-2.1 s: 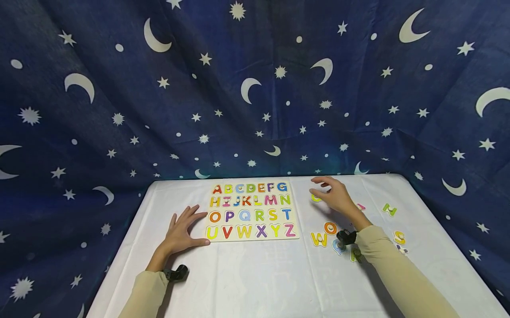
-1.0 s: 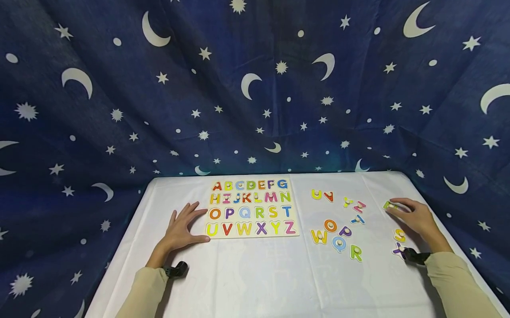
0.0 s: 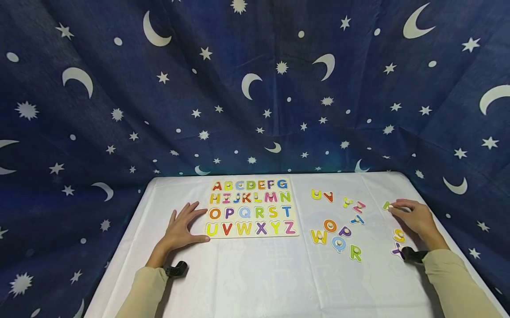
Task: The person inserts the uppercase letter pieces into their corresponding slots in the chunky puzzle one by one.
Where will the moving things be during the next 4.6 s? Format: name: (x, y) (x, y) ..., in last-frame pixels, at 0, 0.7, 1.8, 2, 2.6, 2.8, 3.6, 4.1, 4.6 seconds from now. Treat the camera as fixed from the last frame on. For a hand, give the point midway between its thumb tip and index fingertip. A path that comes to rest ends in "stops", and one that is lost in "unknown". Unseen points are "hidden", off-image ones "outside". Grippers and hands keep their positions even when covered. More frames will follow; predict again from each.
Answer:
green letter N piece: (389, 207) (363, 189) (294, 187) (288, 190) (284, 196) stops
right hand: (396, 207) (368, 190) (297, 187) (292, 190) (287, 197) (287, 197) (287, 197) (289, 195) (302, 190)

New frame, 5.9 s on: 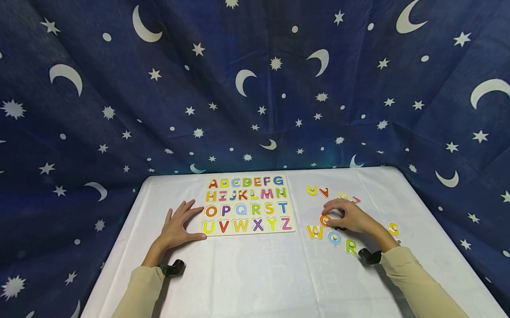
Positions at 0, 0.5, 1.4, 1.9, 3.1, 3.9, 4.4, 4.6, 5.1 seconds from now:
orange letter O piece: (326, 221) (325, 221) (287, 201) (246, 204) (210, 211) stops
right hand: (327, 221) (327, 223) (288, 203) (247, 204) (209, 211) (211, 207) (243, 198) (263, 198) (309, 207)

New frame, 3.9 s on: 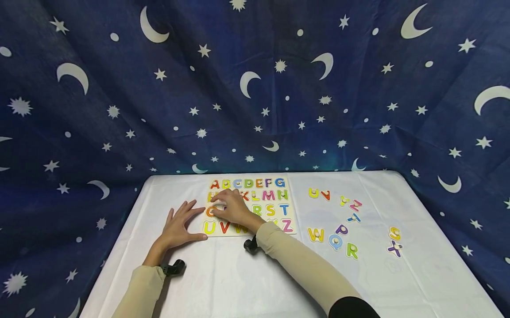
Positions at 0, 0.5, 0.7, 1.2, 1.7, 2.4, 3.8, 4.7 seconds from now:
purple letter P piece: (342, 230) (342, 230) (342, 230) hidden hidden (342, 228) (284, 198) (227, 208)
right hand: (213, 207) (245, 199) (265, 199) (311, 209) (337, 225) (345, 230) (284, 197) (228, 207)

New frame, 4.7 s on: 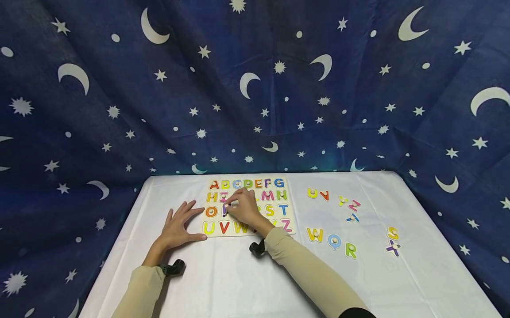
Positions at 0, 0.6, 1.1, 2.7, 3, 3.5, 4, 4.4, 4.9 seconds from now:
light blue letter Q piece: (335, 242) (335, 242) (335, 242) (335, 242) (335, 242) (335, 241) (335, 241) (333, 235) (312, 215)
right hand: (227, 207) (226, 211) (226, 211) (309, 224) (326, 232) (335, 243) (336, 243) (336, 236) (314, 217)

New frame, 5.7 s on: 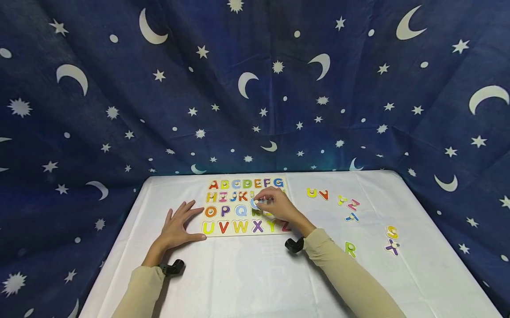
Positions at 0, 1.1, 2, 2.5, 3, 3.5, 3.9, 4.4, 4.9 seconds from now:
light blue letter Q piece: (257, 203) (240, 210) stops
green letter R piece: (351, 249) (351, 249) (351, 249) (351, 249) (351, 249) (351, 249) (351, 249) (351, 248) (345, 235)
right hand: (256, 204) (240, 211) (243, 207) (277, 207) (322, 220) (347, 243) (352, 250) (353, 249) (348, 236)

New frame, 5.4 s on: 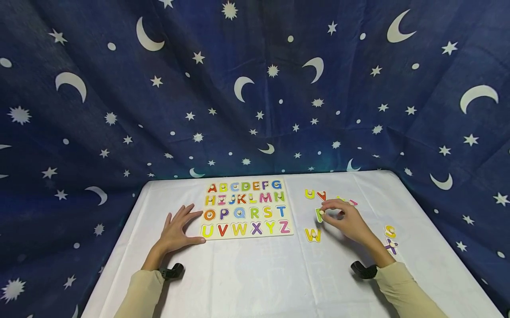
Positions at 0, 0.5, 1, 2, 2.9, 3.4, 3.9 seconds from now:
green letter R piece: (321, 215) (291, 204) (257, 207) (254, 212) stops
right hand: (323, 215) (292, 204) (261, 207) (255, 212) (265, 208) (327, 204) (382, 220)

